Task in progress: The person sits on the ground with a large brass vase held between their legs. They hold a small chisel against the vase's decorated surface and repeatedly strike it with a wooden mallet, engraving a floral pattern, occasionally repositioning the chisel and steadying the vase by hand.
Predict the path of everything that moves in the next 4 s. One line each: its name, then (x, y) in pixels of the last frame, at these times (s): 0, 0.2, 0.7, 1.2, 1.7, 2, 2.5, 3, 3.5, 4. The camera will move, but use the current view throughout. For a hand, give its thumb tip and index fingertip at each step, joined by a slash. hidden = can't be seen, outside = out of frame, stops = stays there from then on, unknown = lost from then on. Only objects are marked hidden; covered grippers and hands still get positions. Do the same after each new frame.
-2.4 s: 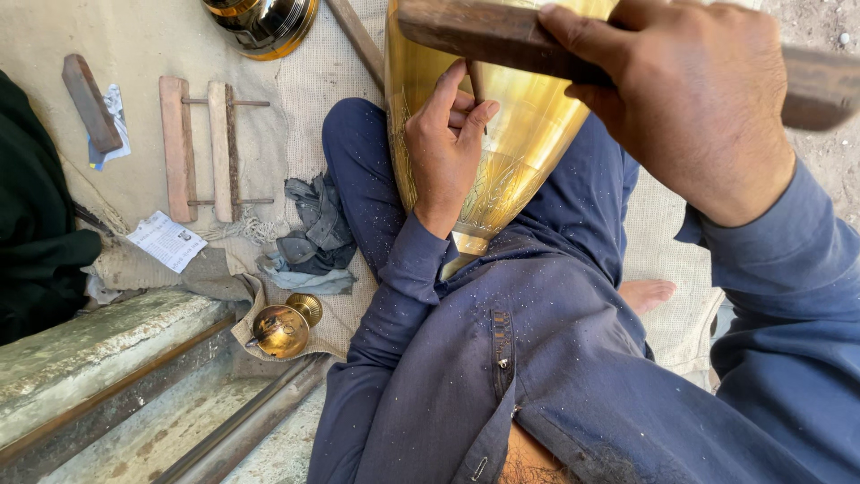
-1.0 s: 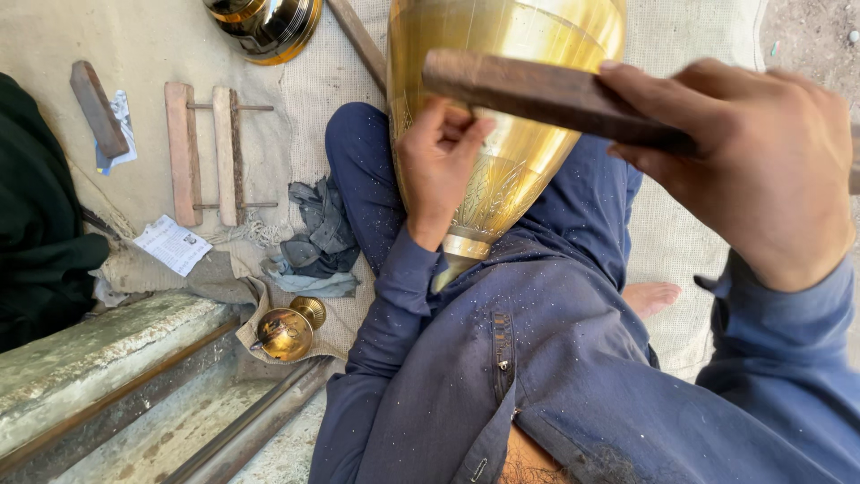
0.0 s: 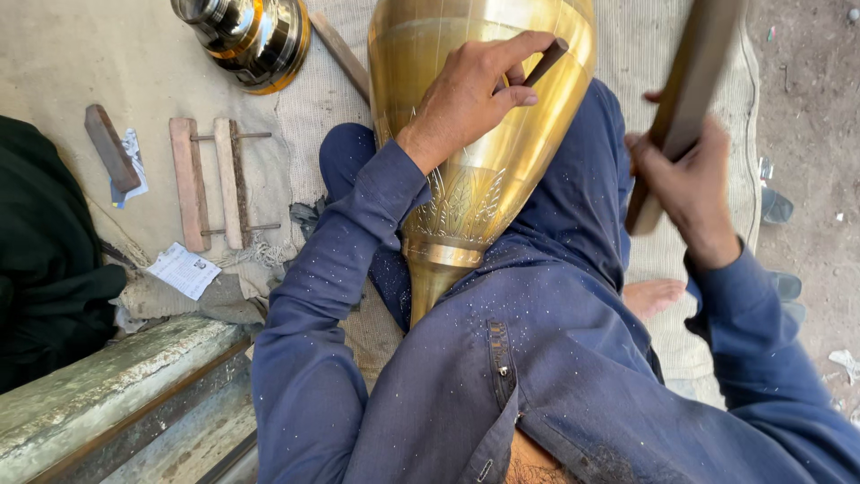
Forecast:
dark wooden mallet stick: (689, 91) (688, 89) (684, 83) (663, 101) (691, 97) (650, 121) (661, 119) (694, 111) (645, 138) (653, 147)
small metal chisel: (536, 73) (539, 72) (541, 73) (541, 79) (541, 83) (540, 85) (539, 92) (539, 96) (538, 101) (536, 105)
left hand: (536, 97)/(555, 33) (538, 99)/(558, 37) (540, 100)/(557, 41) (538, 103)/(557, 44) (537, 108)/(556, 53) (535, 112)/(555, 55) (533, 116)/(555, 61) (532, 118)/(557, 65) (530, 126)/(555, 73) (529, 129)/(555, 77)
right hand: (624, 147)/(646, 103) (650, 130)/(681, 87) (650, 130)/(675, 106) (645, 143)/(672, 119) (634, 150)/(664, 129) (636, 152)/(671, 132) (639, 160)/(668, 137) (633, 161)/(661, 143) (631, 165)/(667, 146) (612, 193)/(657, 136)

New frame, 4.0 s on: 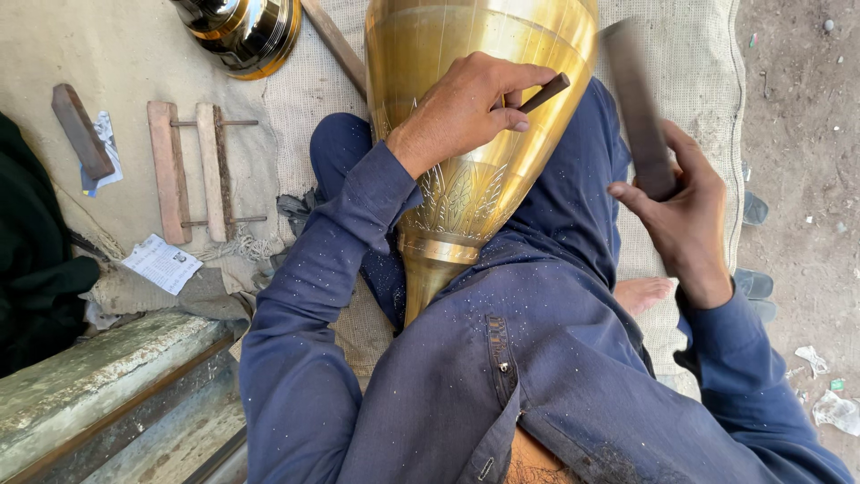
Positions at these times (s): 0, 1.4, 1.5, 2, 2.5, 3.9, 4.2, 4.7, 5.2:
dark wooden mallet stick: (649, 145) (632, 180) (656, 167) (662, 169) (636, 188) (601, 163) (604, 69) outside (577, 22)
small metal chisel: (535, 100) (534, 111) (534, 110) (531, 115) (529, 120) (430, 95) (432, 88) stops
left hand: (527, 124)/(556, 71) (526, 135)/(556, 87) (525, 135)/(556, 87) (521, 138)/(552, 90) (518, 140)/(550, 96) (448, 99)/(419, 57) (450, 99)/(426, 51) (453, 95)/(425, 49) (459, 101)/(430, 55)
right hand: (607, 190)/(653, 135) (607, 209)/(652, 159) (610, 210)/(654, 157) (612, 211)/(656, 167) (603, 221)/(642, 175) (590, 195)/(610, 123) (585, 101)/(579, 34) (515, 42)/(491, 0) (533, 52)/(525, 12)

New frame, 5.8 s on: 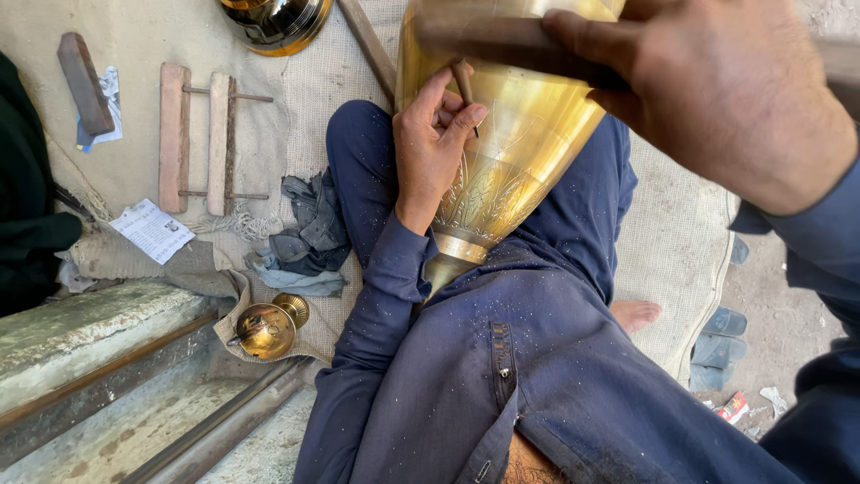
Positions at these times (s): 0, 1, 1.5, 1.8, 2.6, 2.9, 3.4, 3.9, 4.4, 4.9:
dark wooden mallet stick: (642, 56) (639, 69) (644, 75) (633, 82) (635, 85) (653, 104) (643, 102) (651, 122) (647, 121) (653, 110)
small metal chisel: (468, 95) (470, 102) (472, 110) (471, 111) (473, 118) (474, 120) (475, 125) (475, 131) (477, 135) (445, 117)
left hand: (485, 111)/(465, 66) (486, 116)/(467, 74) (486, 118)/(468, 77) (486, 123)/(468, 81) (488, 127)/(471, 87) (488, 129)/(473, 91) (489, 137)/(472, 99) (490, 141)/(475, 108) (491, 143)/(474, 104) (470, 124)/(451, 98)
right hand: (582, 81)/(581, 23) (587, 90)/(573, 9) (593, 110)/(575, 27) (603, 116)/(583, 36) (610, 128)/(589, 49) (612, 131)/(592, 58) (610, 146)/(592, 69) (616, 148)/(603, 69) (621, 162)/(605, 87) (622, 145)/(620, 62)

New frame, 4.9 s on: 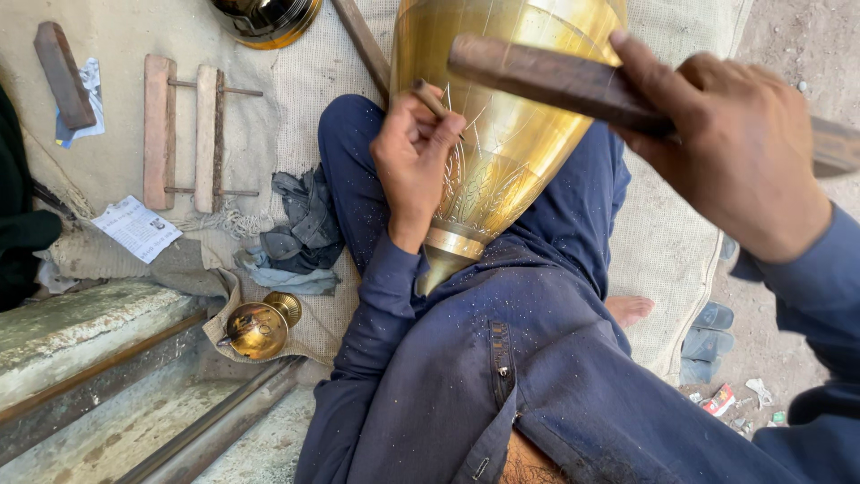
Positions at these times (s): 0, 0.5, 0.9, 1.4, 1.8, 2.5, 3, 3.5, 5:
dark wooden mallet stick: (652, 104) (644, 15) (619, 14) (634, 47) (631, 50) (633, 49) (618, 52) (638, 74) (637, 96)
small metal chisel: (441, 110) (454, 89) (456, 89) (458, 91) (457, 94) (459, 101) (459, 104) (463, 110) (464, 123)
left hand: (466, 118)/(447, 91) (470, 101)/(453, 57) (473, 102)/(451, 57) (475, 106)/(452, 64) (475, 108)/(454, 66) (475, 112)/(456, 72) (477, 115)/(455, 74) (477, 119)/(456, 79) (478, 132)/(463, 96)
right hand: (620, 139)/(619, 54) (605, 61)/(610, 4) (590, 65)/(585, 15) (587, 86)/(580, 20) (585, 86)/(572, 10) (607, 92)/(582, 13) (598, 105)/(563, 10) (606, 126)/(572, 32) (604, 140)/(579, 54)

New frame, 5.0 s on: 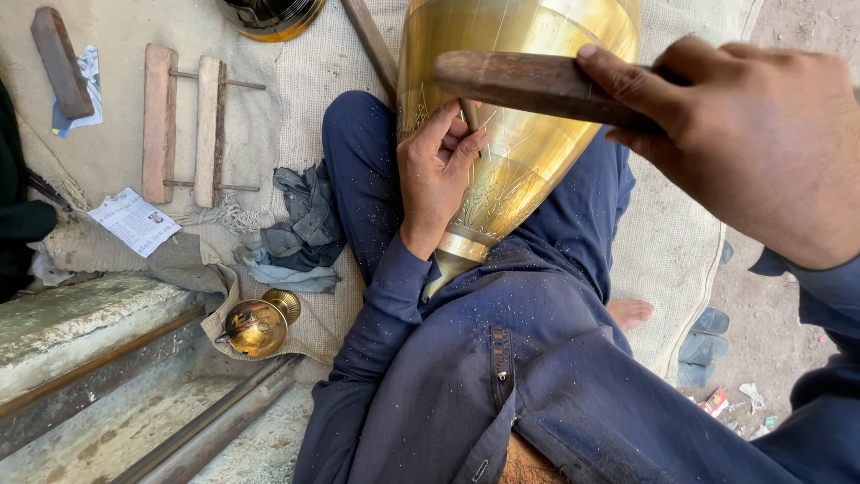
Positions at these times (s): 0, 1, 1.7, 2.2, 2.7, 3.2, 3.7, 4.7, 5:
dark wooden mallet stick: (652, 100) (643, 108) (653, 117) (635, 113) (674, 115) (692, 67) (682, 17) (667, 36) (669, 22)
small metal chisel: (472, 122) (473, 124) (472, 133) (473, 139) (465, 128) (481, 68) (483, 65) (485, 71) (485, 75)
left hand: (485, 131)/(472, 95) (487, 139)/(471, 103) (485, 143)/(471, 107) (484, 147)/(470, 112) (478, 134)/(463, 112) (496, 82)/(478, 28) (500, 79)/(478, 23) (500, 87)/(482, 36) (500, 88)/(483, 38)
right hand: (616, 143)/(594, 55) (605, 147)/(590, 53) (616, 164)/(595, 75) (609, 162)/(592, 73) (633, 156)/(638, 60) (641, 85)/(650, 6) (646, 49)/(648, 13) (626, 61)/(639, 0) (625, 73)/outside

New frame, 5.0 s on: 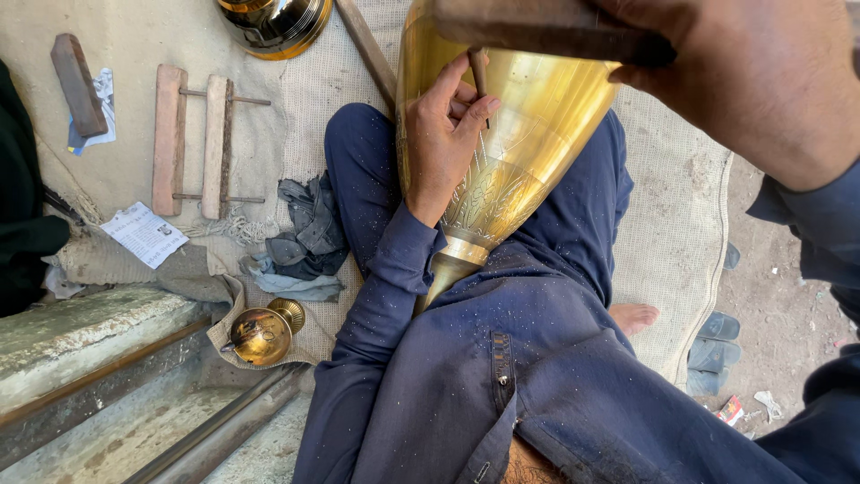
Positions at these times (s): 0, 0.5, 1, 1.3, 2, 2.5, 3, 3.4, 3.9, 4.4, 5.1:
dark wooden mallet stick: (652, 30) (659, 27) (664, 55) (652, 41) (650, 69) (664, 63) (661, 60) (649, 62) (652, 89) (662, 91) (655, 85)
small metal chisel: (481, 86) (481, 88) (483, 93) (482, 96) (483, 100) (484, 104) (483, 108) (484, 109) (485, 114) (487, 120) (488, 127)
left hand: (496, 99)/(477, 51) (496, 102)/(476, 55) (499, 106)/(480, 60) (497, 109)/(481, 65) (497, 114)/(480, 72) (498, 119)/(481, 76) (499, 121)/(480, 80) (499, 125)/(481, 84) (500, 129)/(483, 91) (500, 133)/(485, 95) (501, 140)/(487, 103)
right hand: (613, 79)/(609, 10) (621, 79)/(625, 16) (623, 102)/(611, 27) (613, 98)/(607, 16) (614, 111)/(613, 19) (626, 117)/(618, 30) (626, 122)/(619, 37) (622, 121)/(611, 30) (616, 121)/(610, 24) (633, 138)/(627, 55) (623, 138)/(617, 52)

